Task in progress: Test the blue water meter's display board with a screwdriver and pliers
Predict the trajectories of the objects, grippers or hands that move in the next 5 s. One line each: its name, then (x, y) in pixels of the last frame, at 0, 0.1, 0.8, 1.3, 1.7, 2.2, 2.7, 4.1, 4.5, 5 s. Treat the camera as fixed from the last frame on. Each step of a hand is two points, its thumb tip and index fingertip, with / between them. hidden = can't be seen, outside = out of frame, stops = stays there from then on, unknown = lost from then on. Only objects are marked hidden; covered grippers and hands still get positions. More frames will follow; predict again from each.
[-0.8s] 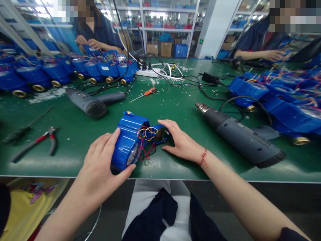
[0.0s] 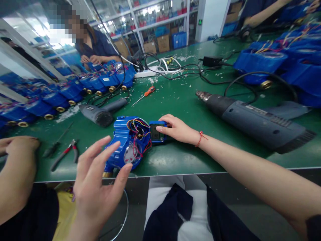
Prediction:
blue water meter body: (127, 143) (127, 143) (132, 139) (135, 139) (138, 145) (132, 142) (132, 138) (138, 136) stops
display board in blue frame: (157, 133) (158, 132) (163, 139) (167, 141) (170, 139) (163, 135) (164, 132) (165, 127) stops
left hand: (126, 161)/(122, 142) (141, 164)/(143, 152) (146, 151)/(150, 154) (148, 142)/(150, 148) (142, 136)/(139, 140) (141, 154)/(119, 120) (136, 146)/(122, 113) (140, 148)/(127, 118) (140, 148)/(145, 142) (116, 129)/(125, 126)
right hand: (156, 130)/(160, 129) (156, 129)/(162, 130) (160, 135)/(167, 135) (162, 137)/(168, 138) (166, 137)/(172, 137) (164, 137)/(165, 132) (163, 132)/(164, 131) (164, 124)/(165, 122) (163, 123)/(162, 123) (164, 122)/(164, 120)

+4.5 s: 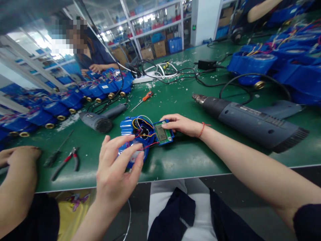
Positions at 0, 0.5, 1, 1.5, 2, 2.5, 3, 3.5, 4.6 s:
blue water meter body: (134, 140) (134, 140) (137, 140) (138, 140) (147, 135) (146, 132) (144, 134) (142, 134) (131, 136)
display board in blue frame: (164, 133) (163, 131) (162, 130) (163, 132) (173, 136) (170, 137) (166, 134) (165, 134) (161, 129)
left hand: (139, 154)/(143, 148) (114, 136)/(123, 133) (127, 136)/(130, 138) (141, 145)/(125, 118) (147, 147)/(138, 119) (145, 144)/(140, 117) (143, 142)/(137, 118) (141, 144)/(133, 119) (133, 151)/(123, 127)
right hand: (161, 128)/(159, 127) (162, 127)/(161, 125) (160, 123)/(161, 125) (161, 126)/(161, 127) (168, 131)/(168, 132) (163, 133)/(166, 128) (163, 139)/(160, 131) (162, 136)/(159, 123) (162, 131)/(157, 118)

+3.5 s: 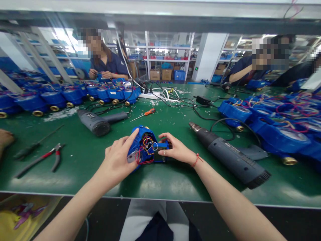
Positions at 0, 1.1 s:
blue water meter body: (142, 147) (132, 147)
display board in blue frame: (162, 151) (158, 146)
left hand: (138, 156)/(136, 131) (128, 161)/(126, 136)

